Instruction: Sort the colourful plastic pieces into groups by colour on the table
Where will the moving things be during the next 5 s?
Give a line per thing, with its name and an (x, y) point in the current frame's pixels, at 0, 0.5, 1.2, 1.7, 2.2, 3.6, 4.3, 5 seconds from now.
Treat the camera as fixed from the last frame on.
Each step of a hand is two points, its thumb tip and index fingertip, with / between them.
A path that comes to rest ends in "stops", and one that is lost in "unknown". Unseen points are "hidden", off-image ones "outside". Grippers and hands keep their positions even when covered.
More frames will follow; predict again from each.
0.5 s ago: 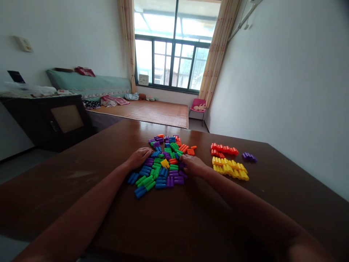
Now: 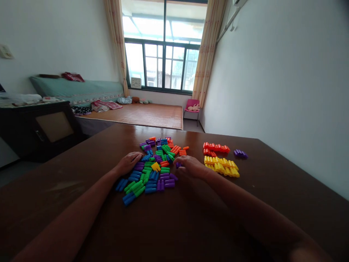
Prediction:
purple plastic piece: (179, 165) (259, 157) (250, 156) stops
purple plastic piece: (164, 177) (164, 177) (164, 177) (164, 177) (169, 176) (255, 158) (257, 158) (252, 156)
right hand: (182, 167)/(176, 163) (256, 157)/(255, 152) (254, 160)/(250, 151) (187, 161)/(183, 161) (174, 185)/(169, 178) (252, 157)/(255, 157) (254, 156)/(255, 156) (254, 156)/(252, 152)

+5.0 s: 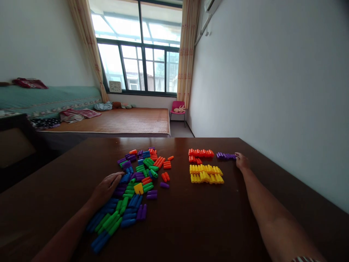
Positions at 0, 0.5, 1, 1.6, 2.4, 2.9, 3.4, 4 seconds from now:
purple plastic piece: hidden hidden (141, 158) (136, 157) (236, 152) (242, 158) (241, 156) (239, 158)
purple plastic piece: (142, 213) (142, 213) (142, 213) (142, 213) (142, 213) (156, 219) stops
yellow plastic piece: (139, 188) (139, 188) (139, 188) (139, 188) (139, 188) (156, 189) (159, 188) (159, 188)
left hand: (120, 177)/(124, 174) (127, 178)/(131, 175) (115, 170)/(120, 169) (116, 171)/(121, 170) (125, 171)/(133, 165) (132, 215)/(142, 192) (110, 166)/(115, 165) (116, 168)/(120, 167)
right hand: (236, 157)/(234, 153) (222, 152)/(220, 146) (144, 155)/(142, 150) (135, 156)/(137, 153) (233, 151)/(233, 148) (241, 160)/(242, 155) (242, 160)/(241, 154) (246, 161)/(246, 152)

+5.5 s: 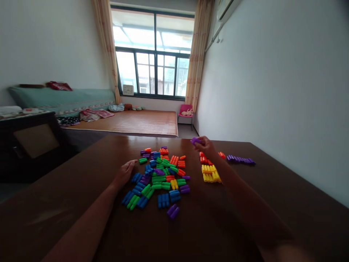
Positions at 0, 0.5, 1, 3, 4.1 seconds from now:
purple plastic piece: (196, 140) (251, 167) (247, 166) (233, 163) (233, 163)
purple plastic piece: hidden hidden hidden (153, 158) (238, 161)
right hand: (195, 143)/(197, 141) (252, 172)/(252, 166) (243, 169)/(246, 166) (152, 156)/(151, 154) (235, 160)/(238, 162)

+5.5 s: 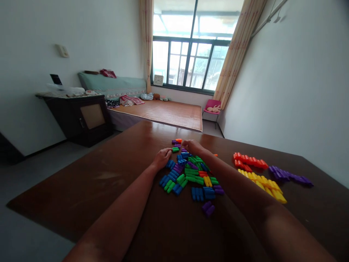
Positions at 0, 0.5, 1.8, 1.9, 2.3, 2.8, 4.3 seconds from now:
purple plastic piece: (184, 150) (185, 151) (297, 186) (296, 183) (289, 179) hidden (292, 180)
purple plastic piece: (208, 208) (208, 208) (208, 208) (208, 208) (208, 208) (208, 208) (305, 187)
right hand: (183, 148)/(183, 149) (185, 156)/(183, 152) (302, 187)/(305, 187) (299, 186)/(303, 184) (296, 183)/(295, 181) (273, 159)/(270, 155) (307, 192)/(304, 184)

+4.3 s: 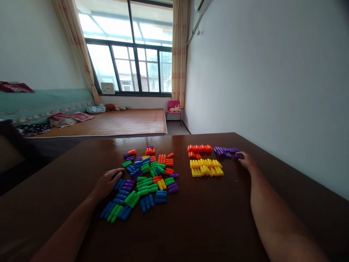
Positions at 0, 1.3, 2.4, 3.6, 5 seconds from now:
purple plastic piece: hidden hidden (149, 151) (218, 135) (238, 157)
yellow plastic piece: (146, 157) (146, 157) (146, 157) (121, 167) (123, 169)
left hand: (123, 173)/(125, 170) (122, 172)/(126, 171) (117, 171)/(122, 168) (119, 168)/(119, 160) (118, 170)/(120, 166)

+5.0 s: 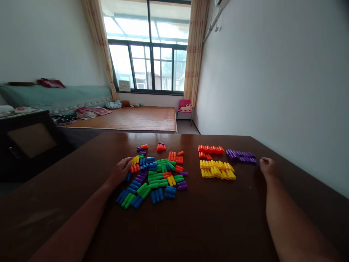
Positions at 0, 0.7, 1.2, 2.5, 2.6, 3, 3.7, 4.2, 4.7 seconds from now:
purple plastic piece: (162, 145) (162, 145) (161, 144) (247, 157) (248, 157) (245, 157) hidden hidden hidden
purple plastic piece: (142, 153) (142, 153) (142, 153) (142, 153) (142, 153) (142, 153) (142, 153) (146, 150) (255, 153)

